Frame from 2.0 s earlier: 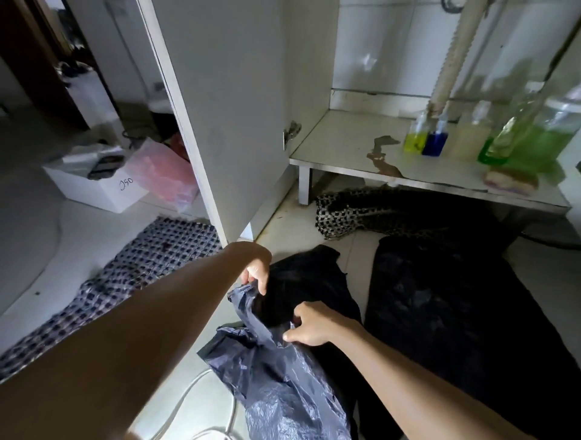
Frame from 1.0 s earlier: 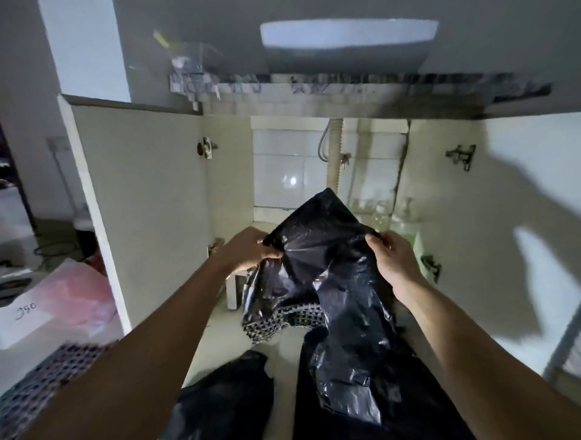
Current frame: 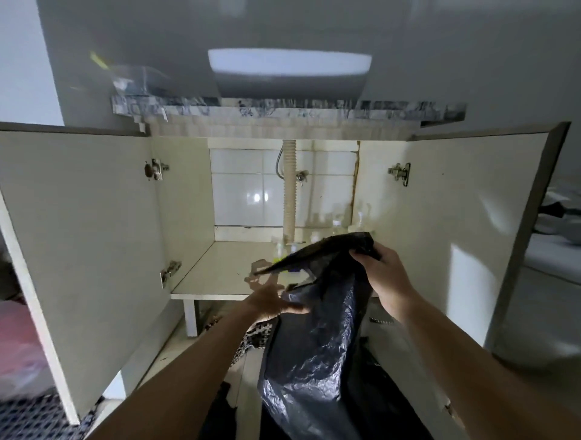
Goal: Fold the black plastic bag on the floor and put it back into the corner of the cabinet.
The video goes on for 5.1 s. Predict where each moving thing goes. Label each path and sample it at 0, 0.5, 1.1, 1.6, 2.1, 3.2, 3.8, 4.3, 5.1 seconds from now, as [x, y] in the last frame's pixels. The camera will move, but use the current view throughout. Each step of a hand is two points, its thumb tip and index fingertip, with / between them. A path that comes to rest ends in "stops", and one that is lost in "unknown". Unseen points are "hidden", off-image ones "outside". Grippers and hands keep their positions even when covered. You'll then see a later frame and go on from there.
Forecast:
black plastic bag: [318, 336] [326, 344] [304, 359] [299, 377] [303, 352] [327, 328] [338, 431] [330, 437] [330, 437]
left hand: [312, 311]/[288, 275] [316, 292]/[317, 278] [294, 294]/[287, 295] [309, 312]/[304, 303] [273, 292]/[272, 288] [274, 325]/[279, 311] outside outside outside
right hand: [348, 252]/[345, 252] [346, 254]/[342, 253] [376, 286]/[389, 293] [332, 316]/[338, 316] [348, 308]/[352, 301] [381, 306]/[389, 301] outside outside outside

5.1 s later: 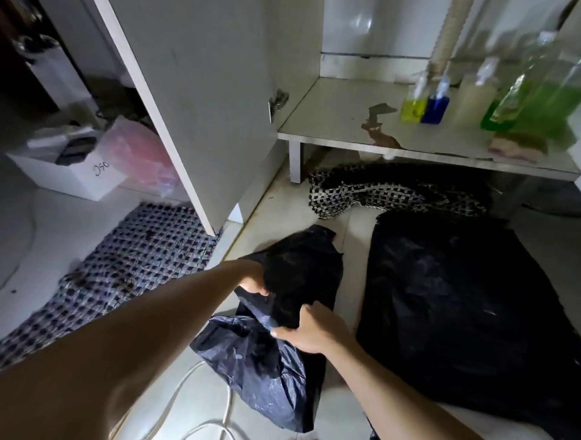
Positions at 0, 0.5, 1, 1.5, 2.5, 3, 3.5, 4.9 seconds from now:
black plastic bag: [268, 349] [263, 351] [276, 303] [475, 220] outside [576, 196] [549, 219] [547, 234]
left hand: [269, 290]/[253, 279] [257, 272]/[240, 267] [324, 200]/[318, 193] [407, 143]/[396, 129] outside [569, 78]/[569, 80] outside [471, 134]/[459, 125]
right hand: [274, 328]/[304, 320] [286, 314]/[301, 309] [317, 224]/[321, 167] outside outside outside outside outside

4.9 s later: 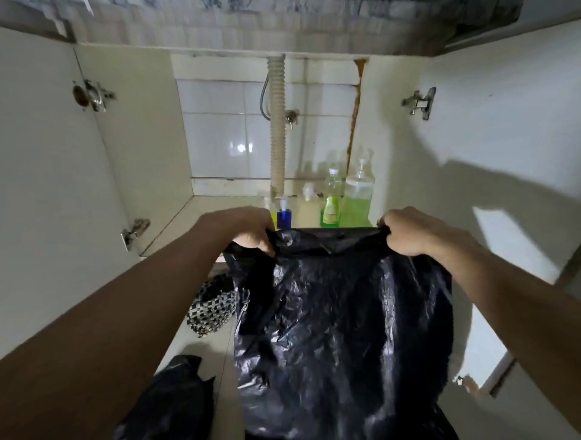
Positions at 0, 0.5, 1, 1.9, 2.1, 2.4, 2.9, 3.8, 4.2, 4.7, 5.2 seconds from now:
black plastic bag: [340, 327] [323, 262] [319, 355] [326, 422] stops
left hand: [275, 254]/[270, 247] [268, 203]/[267, 202] [272, 430]/[275, 417] outside [205, 392]/[212, 380] outside outside [110, 345]/[108, 352] [127, 367]/[142, 348] [37, 359]/[42, 341] [58, 273]/[65, 272]
right hand: [398, 233]/[390, 239] [401, 210]/[391, 207] [399, 397]/[390, 383] outside [278, 422]/[278, 406] outside outside outside/[137, 420] [168, 350]/[160, 345] [180, 312]/[191, 320] [111, 306]/[126, 273]

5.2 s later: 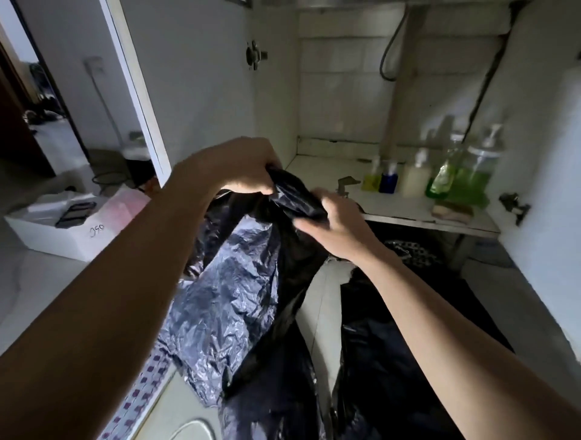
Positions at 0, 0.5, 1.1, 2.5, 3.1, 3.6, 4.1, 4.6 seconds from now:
black plastic bag: [245, 281] [351, 247] [501, 218] [479, 242] [508, 232] [476, 338] [454, 345] [454, 345]
left hand: [267, 188]/[274, 188] [337, 139]/[344, 140] [444, 227]/[430, 193] [382, 198]/[385, 190] [379, 228]/[386, 219] [373, 371]/[372, 364] [392, 439]/[365, 403] [272, 343]/[255, 333]
right hand: [294, 218]/[301, 198] [409, 195]/[424, 164] [579, 125]/[576, 133] [531, 207]/[519, 210] [556, 236]/[539, 225] [526, 387]/[507, 369] outside/[493, 415] [320, 361]/[327, 355]

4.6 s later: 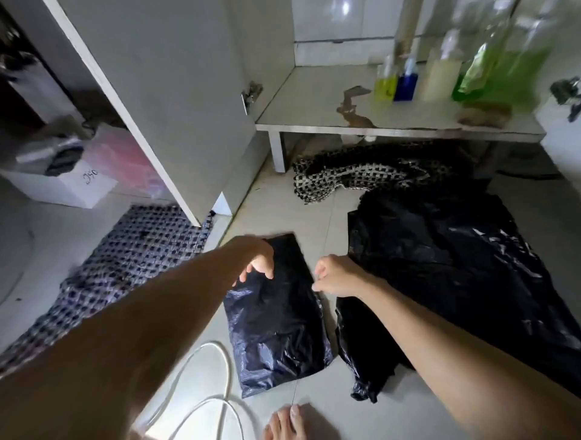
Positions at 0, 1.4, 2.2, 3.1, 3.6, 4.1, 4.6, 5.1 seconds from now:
black plastic bag: [277, 318] [384, 57] outside [574, 96] [413, 79] [385, 141] [442, 186] [459, 149]
left hand: [270, 275]/[254, 267] [343, 5]/outside [492, 130]/[514, 91] [444, 91]/[441, 97] outside [409, 29]/[415, 43] [385, 145]/[392, 118] [401, 60]/[409, 53]
right hand: [319, 289]/[327, 283] [497, 3]/[493, 9] outside outside outside [462, 100]/[470, 86] [540, 107]/[567, 96] outside

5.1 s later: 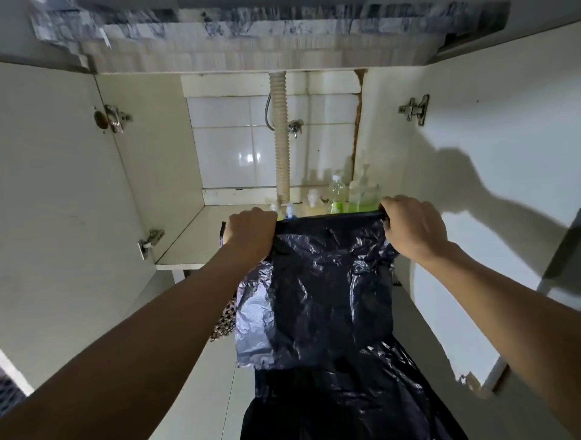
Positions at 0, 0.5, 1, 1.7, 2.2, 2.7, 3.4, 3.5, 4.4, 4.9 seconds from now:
black plastic bag: [318, 290] [328, 338] [340, 405] hidden hidden hidden hidden hidden hidden hidden
stack of black plastic bags: [345, 404] [345, 404] [345, 404] outside outside outside [303, 394] [301, 385] outside outside
left hand: [261, 228]/[266, 223] [250, 362]/[255, 353] outside outside outside outside [243, 419]/[206, 398] [248, 427]/[224, 418] outside outside
right hand: [395, 213]/[388, 208] [427, 339]/[426, 349] outside outside outside outside [381, 348]/[366, 359] [382, 347]/[369, 354] outside [395, 438]/[399, 429]

